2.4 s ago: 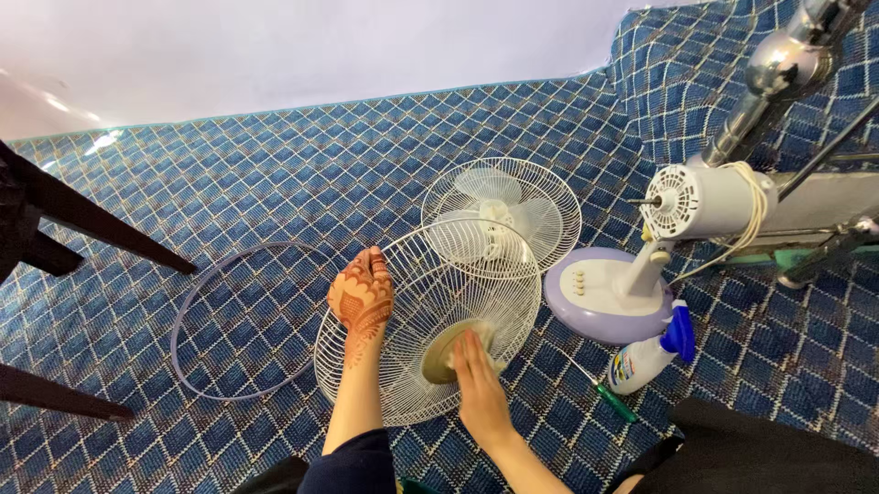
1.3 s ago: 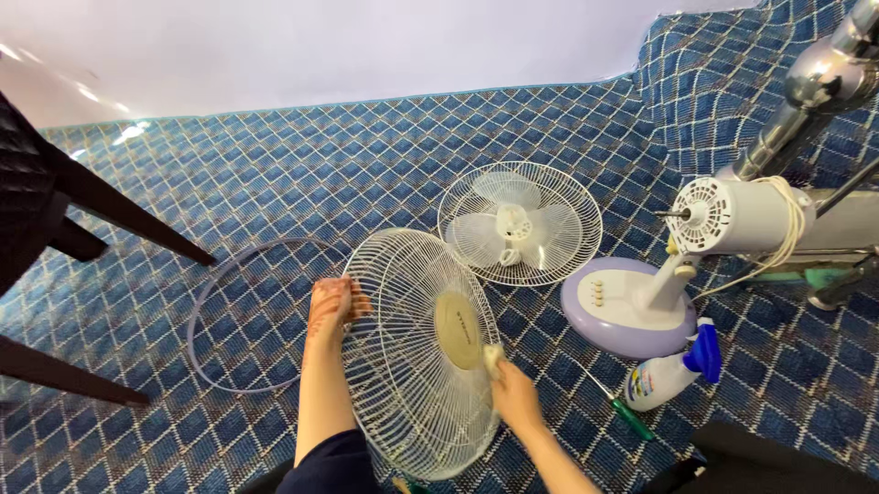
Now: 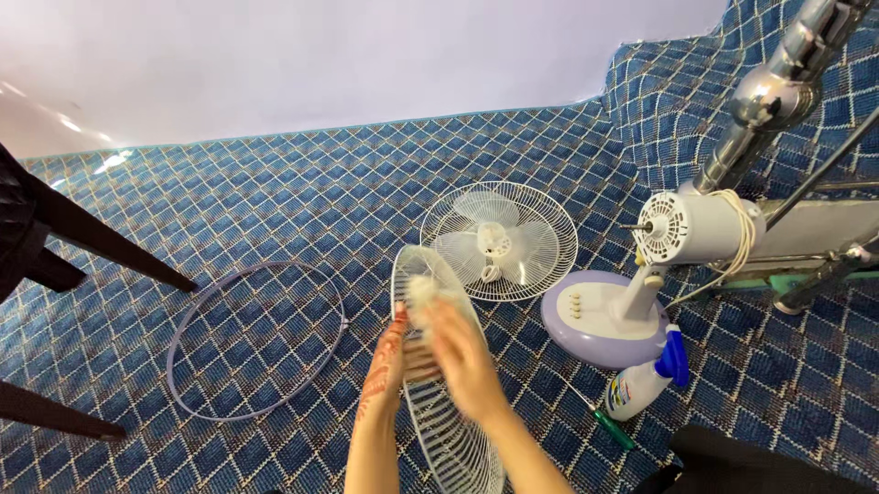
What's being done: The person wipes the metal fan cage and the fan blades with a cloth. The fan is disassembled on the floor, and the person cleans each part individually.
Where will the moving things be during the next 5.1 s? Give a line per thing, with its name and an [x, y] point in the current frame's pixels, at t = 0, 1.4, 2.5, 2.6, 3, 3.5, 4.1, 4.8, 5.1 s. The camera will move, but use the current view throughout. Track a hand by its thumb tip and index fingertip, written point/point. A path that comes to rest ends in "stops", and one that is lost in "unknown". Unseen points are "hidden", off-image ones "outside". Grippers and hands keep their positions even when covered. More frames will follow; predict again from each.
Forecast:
white wire fan cage with beige center disc: [446, 370] [448, 344] [436, 330] [434, 341] [427, 353] [432, 351] [428, 363] [433, 348] [427, 345]
small cream cloth: [423, 294] [465, 294] [462, 298] [435, 290] [466, 334] [415, 331] [380, 336] [447, 313] [445, 316]
left hand: [400, 309]/[426, 316] [406, 306]/[438, 296] [399, 311]/[412, 289] [399, 312]/[414, 302] [368, 308]/[413, 315] [378, 307]/[405, 297] [360, 306]/[398, 302] [374, 310]/[413, 292] [370, 312]/[403, 294]
right hand: [433, 340]/[432, 317] [459, 333]/[464, 304] [464, 325]/[460, 301] [438, 333]/[434, 301] [467, 339]/[466, 324] [428, 356]/[418, 340] [391, 367]/[384, 355] [446, 349]/[442, 330] [446, 353]/[443, 332]

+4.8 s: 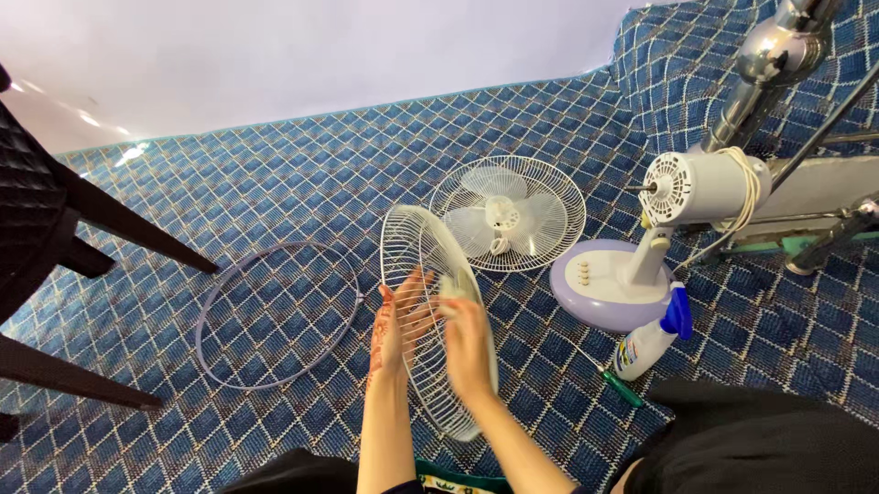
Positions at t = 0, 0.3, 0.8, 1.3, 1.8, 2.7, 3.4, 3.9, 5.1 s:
white wire fan cage with beige center disc: [438, 322] [432, 320] [439, 307] [445, 305] [452, 312] [436, 321] [456, 311] [451, 316] [435, 329]
small cream cloth: [450, 290] [449, 292] [444, 290] [439, 298] [458, 280] [430, 300] [440, 301] [446, 276] [455, 300]
left hand: [380, 287]/[418, 270] [376, 289]/[408, 273] [389, 291]/[423, 273] [391, 289]/[415, 267] [409, 286]/[434, 291] [379, 291]/[418, 285] [408, 283]/[448, 279] [410, 285]/[434, 277] [380, 291]/[413, 281]
right hand: [450, 323]/[446, 306] [451, 327]/[447, 308] [448, 317]/[445, 297] [435, 332]/[428, 307] [455, 315]/[454, 298] [442, 322]/[430, 315] [450, 326]/[442, 311] [451, 325]/[445, 300] [457, 339]/[456, 315]

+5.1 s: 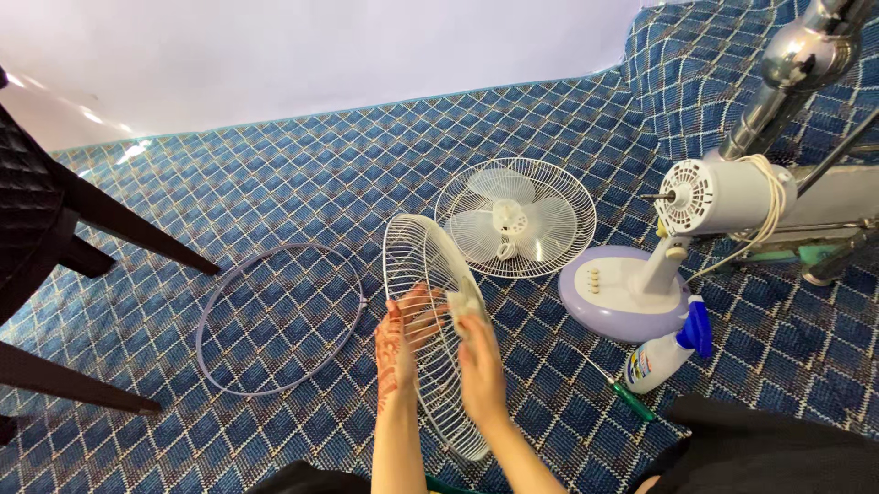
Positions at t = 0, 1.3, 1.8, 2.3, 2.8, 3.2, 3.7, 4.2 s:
white wire fan cage with beige center disc: [441, 336] [453, 316] [456, 307] [465, 309] [454, 304] [438, 315] [443, 316] [448, 306]
small cream cloth: [461, 306] [492, 318] [445, 312] [435, 296] [485, 291] [465, 295] [437, 307] [433, 300]
left hand: [385, 297]/[419, 285] [410, 312]/[444, 293] [423, 312]/[444, 319] [441, 317]/[451, 317] [405, 307]/[443, 322] [385, 299]/[425, 312] [385, 310]/[421, 328] [395, 317]/[422, 327]
right hand: [464, 347]/[463, 322] [486, 332]/[492, 312] [452, 339]/[448, 319] [444, 336]/[444, 308] [472, 323]/[482, 300] [457, 333]/[473, 302] [445, 341]/[438, 313] [436, 342]/[435, 311]

